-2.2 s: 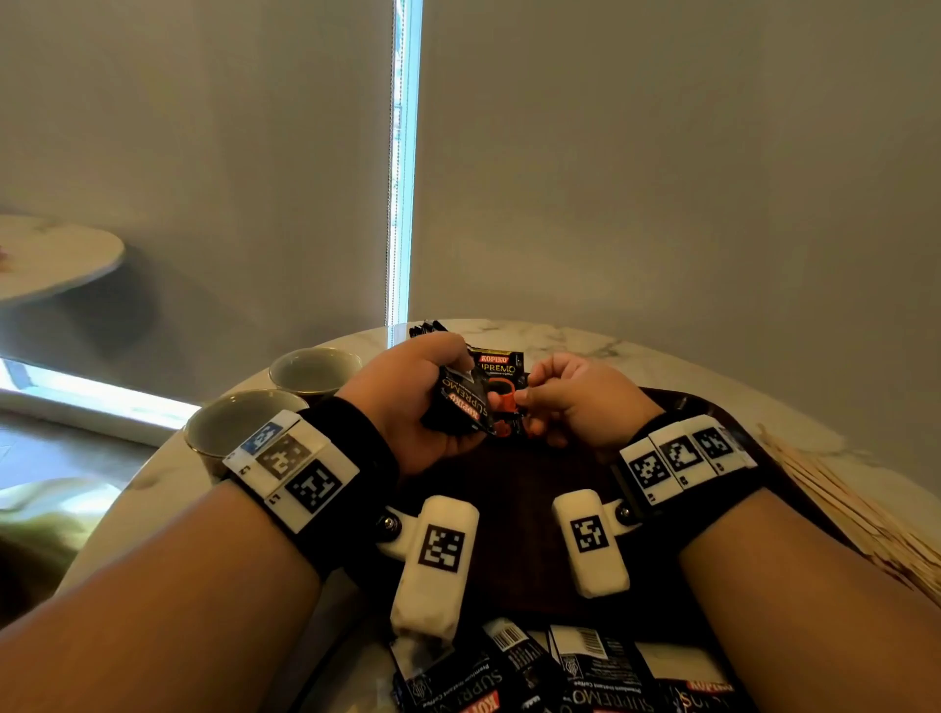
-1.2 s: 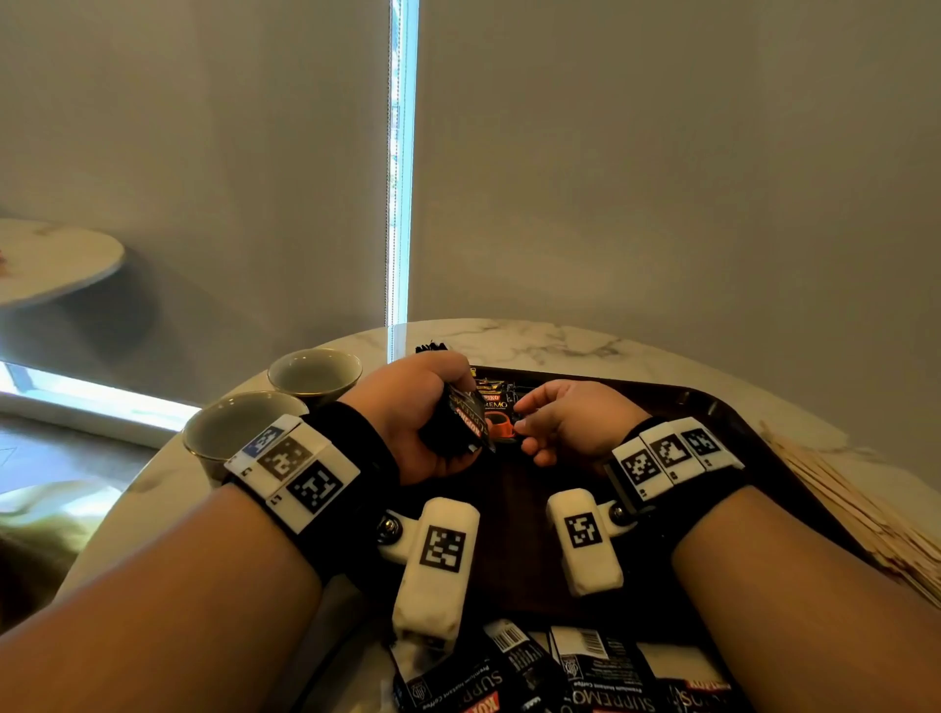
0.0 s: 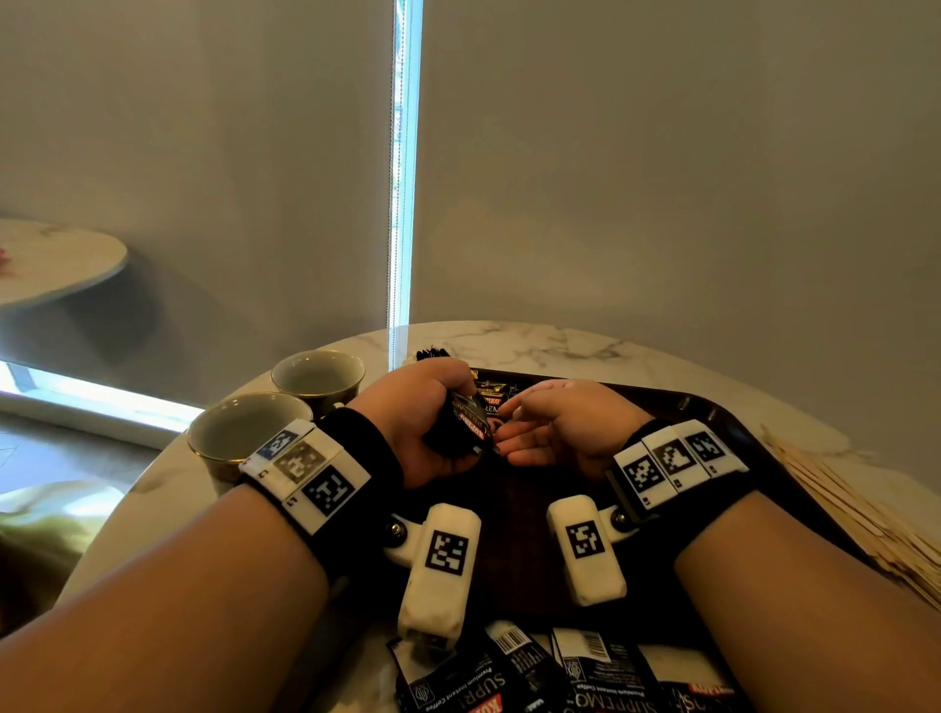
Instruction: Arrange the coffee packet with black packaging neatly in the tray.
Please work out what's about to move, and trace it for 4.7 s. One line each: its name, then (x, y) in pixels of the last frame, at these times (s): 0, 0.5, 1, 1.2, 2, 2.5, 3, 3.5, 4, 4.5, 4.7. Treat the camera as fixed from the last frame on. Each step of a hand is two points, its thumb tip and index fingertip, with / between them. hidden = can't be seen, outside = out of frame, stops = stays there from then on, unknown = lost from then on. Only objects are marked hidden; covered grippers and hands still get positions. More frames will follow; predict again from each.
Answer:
stack of black coffee packets: (459, 415) (451, 384) (458, 385) (463, 391) (472, 429) (465, 418) (463, 423) (465, 424) (464, 382) stops
black coffee packet: hidden (479, 381) (528, 360) (524, 374) (549, 425) (546, 425) (538, 424) (536, 422) (543, 432) stops
left hand: (474, 397)/(480, 405) (473, 345)/(494, 357) (479, 355)/(488, 359) (485, 366)/(503, 365) (493, 411)/(494, 416) (485, 399)/(483, 399) (485, 408)/(488, 403) (483, 407)/(480, 405) (480, 361)/(484, 367) (482, 340)/(505, 359) (482, 338)/(514, 360)
right hand: (515, 410)/(502, 414) (507, 418)/(481, 357) (541, 345)/(549, 337) (537, 355)/(539, 340) (567, 413)/(559, 400) (566, 418)/(563, 404) (555, 381)/(546, 405) (554, 382)/(543, 402) (548, 374)/(535, 345) (516, 415)/(486, 357) (515, 432)/(481, 360)

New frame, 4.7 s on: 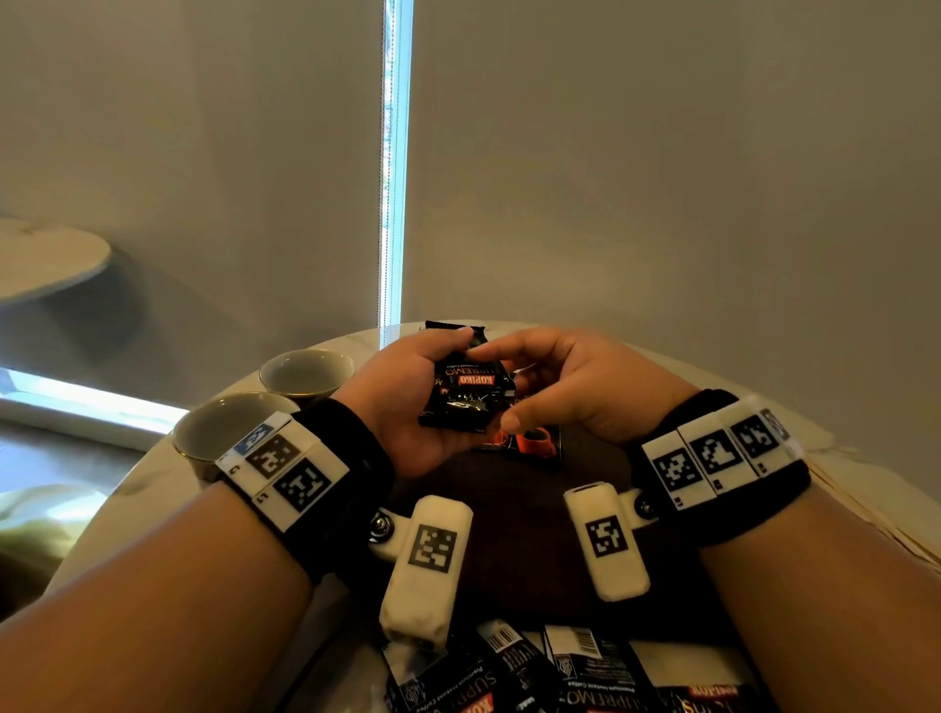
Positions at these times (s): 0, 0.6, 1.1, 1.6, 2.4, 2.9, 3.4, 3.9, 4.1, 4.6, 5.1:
stack of black coffee packets: (453, 378) (453, 404) (446, 411) (449, 362) (450, 399) (447, 427) (450, 434) stops
black coffee packet: (473, 382) (476, 370) (499, 356) (525, 362) (497, 389) (491, 414) (490, 417) (491, 417) (490, 417) (491, 429) (491, 429)
left hand: (473, 336)/(504, 359) (470, 354)/(494, 371) (480, 320)/(487, 375) (469, 343)/(501, 332) (472, 382)/(489, 378) (467, 404)/(473, 394) (470, 410)/(477, 411) stops
right hand: (505, 430)/(472, 358) (493, 390)/(474, 350) (524, 322)/(522, 325) (535, 321)/(539, 320) (513, 384)/(511, 366) (519, 383)/(517, 382) (505, 403)/(500, 409) (501, 403)/(495, 410) (502, 406)/(495, 413) (528, 381)/(523, 388) (537, 389)/(536, 416)

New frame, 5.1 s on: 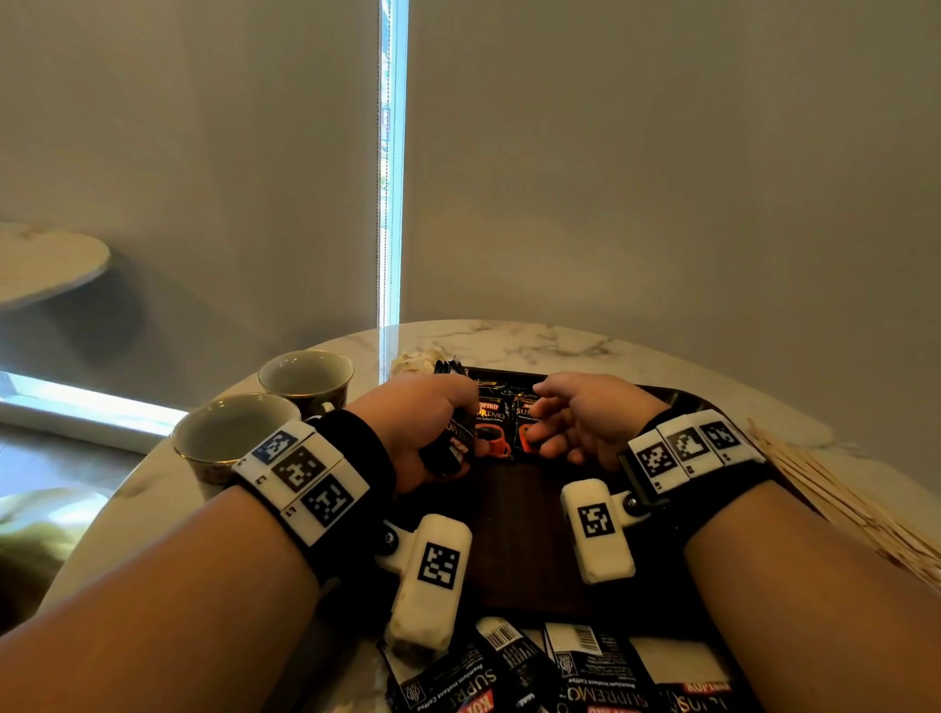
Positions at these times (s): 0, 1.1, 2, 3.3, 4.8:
stack of black coffee packets: (450, 434) (451, 435) (450, 384) (472, 401) (449, 425)
black coffee packet: hidden hidden (476, 381) (526, 384) (544, 428)
left hand: (471, 413)/(473, 406) (469, 414)/(473, 406) (473, 352)/(486, 358) (521, 410)/(503, 391) (470, 379)/(470, 394)
right hand: (536, 388)/(535, 415) (535, 391)/(533, 406) (510, 414)/(478, 348) (513, 341)/(495, 368) (553, 403)/(556, 407)

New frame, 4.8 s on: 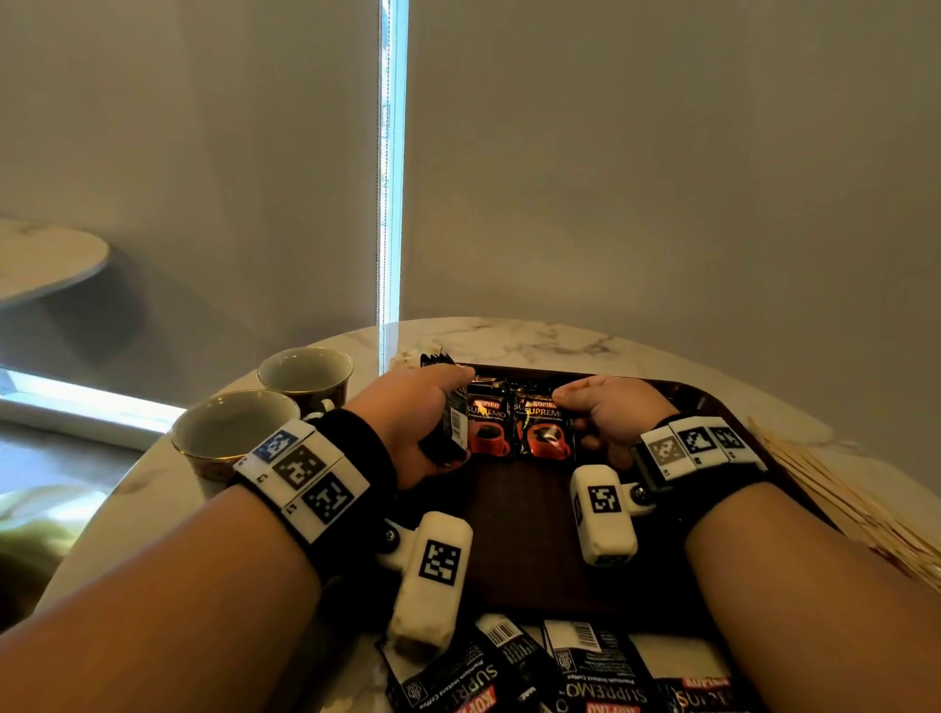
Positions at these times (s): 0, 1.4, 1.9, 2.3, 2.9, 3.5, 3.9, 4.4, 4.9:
stack of black coffee packets: (448, 422) (458, 441) (457, 439) (458, 443) (457, 447) (457, 449) (457, 424) (454, 384) (456, 374)
left hand: (470, 376)/(470, 391) (473, 408)/(481, 415) (474, 407)/(480, 411) (475, 414)/(480, 421) (475, 417)/(477, 421) (476, 418)/(476, 423) (472, 378)/(484, 400) (461, 353)/(485, 360) (460, 350)/(472, 355)
right hand: (552, 400)/(555, 404) (530, 381)/(530, 418) (530, 380)/(531, 416) (527, 385)/(528, 420) (527, 381)/(527, 410) (524, 378)/(525, 408) (530, 373)/(528, 399) (521, 429)/(468, 369) (491, 409)/(482, 372)

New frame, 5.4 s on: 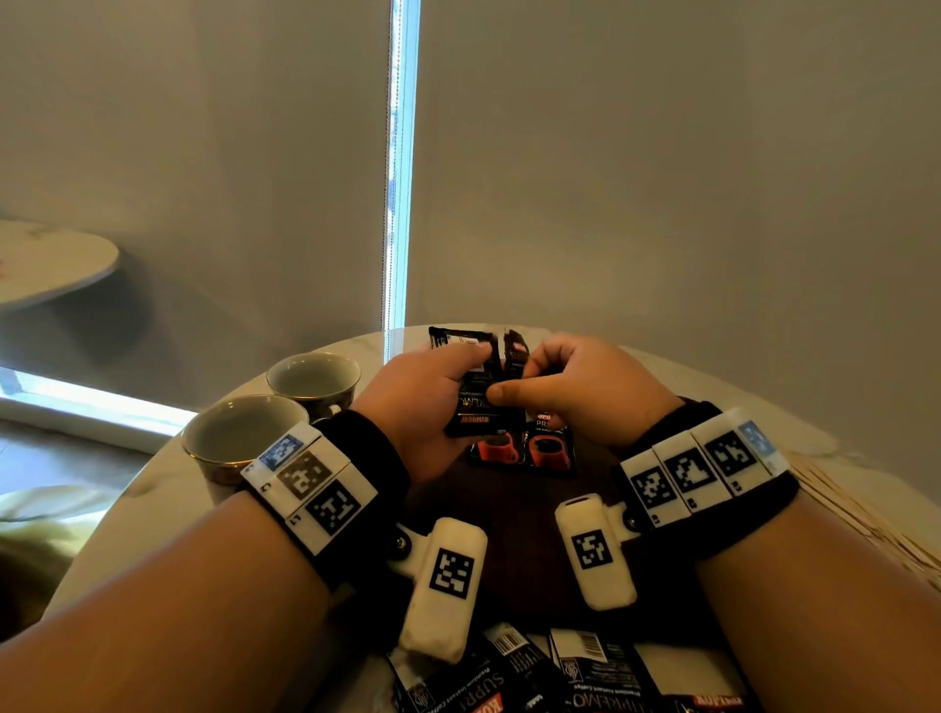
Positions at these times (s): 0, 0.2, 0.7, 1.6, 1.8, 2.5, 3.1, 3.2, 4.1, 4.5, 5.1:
stack of black coffee packets: (466, 379) (454, 376) (455, 395) (455, 449) (454, 451) (455, 451) (454, 453) (454, 453) (462, 389) (466, 379) (459, 393)
black coffee packet: (512, 363) (519, 370) (500, 395) (503, 442) (501, 441) (499, 449) (495, 447) (494, 447) (497, 455) stops
black coffee packet: hidden hidden hidden hidden hidden hidden hidden hidden hidden (481, 394) (515, 385)
left hand: (481, 352)/(495, 360) (474, 365)/(482, 348) (484, 395)/(475, 384) (465, 434)/(480, 422) (466, 436)/(481, 425) (467, 435)/(475, 425) (467, 432)/(477, 423) (467, 430)/(477, 421) (453, 369)/(466, 367) (469, 365)/(479, 365) (516, 341)/(510, 350)
right hand: (488, 393)/(518, 388) (528, 363)/(523, 372) (518, 393)/(503, 350) (523, 430)/(515, 408) (524, 425)/(521, 401) (530, 407)/(525, 407) (520, 426)/(514, 435) (518, 428)/(511, 441) (520, 398)/(508, 369) (497, 406)/(487, 384) (527, 345)/(525, 339)

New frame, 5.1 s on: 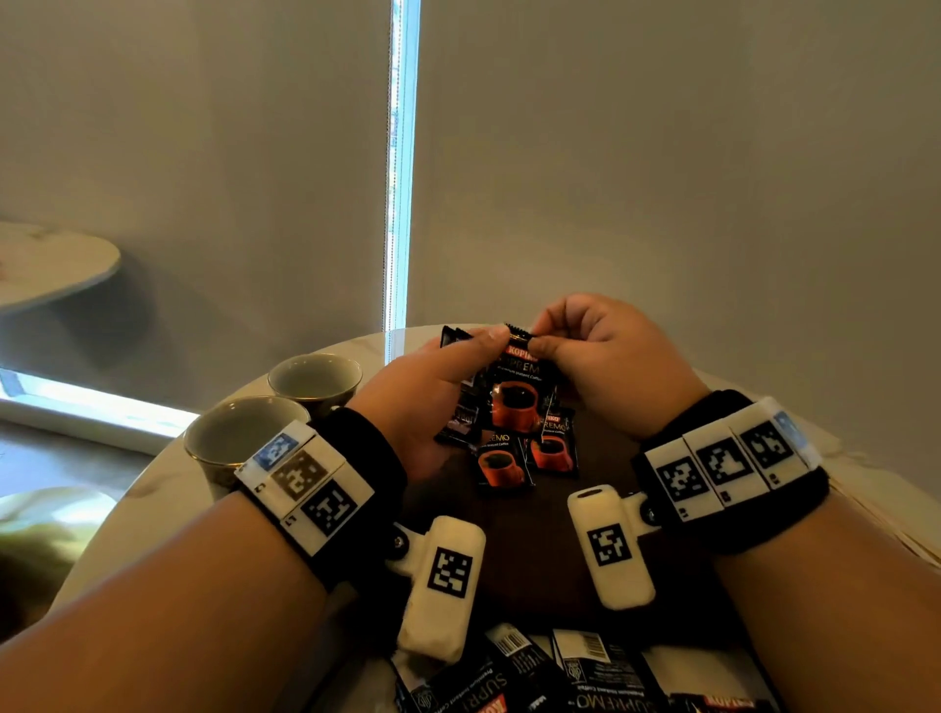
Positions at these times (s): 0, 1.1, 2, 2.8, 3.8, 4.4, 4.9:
stack of black coffee packets: (460, 394) (454, 437) (454, 462) (451, 461) (453, 451) (466, 374) (463, 397)
black coffee packet: (516, 385) (564, 430) (560, 449) (551, 452) (545, 457) stops
left hand: (517, 341)/(511, 351) (468, 401)/(485, 395) (464, 436)/(491, 432) (473, 432)/(497, 425) (477, 418)/(494, 418) (469, 356)/(478, 362) (468, 365)/(484, 346)
right hand: (528, 345)/(526, 339) (576, 401)/(573, 409) (571, 413)/(581, 416) (568, 410)/(576, 413) (567, 388)/(564, 397) (528, 411)/(498, 374) (519, 374)/(503, 366)

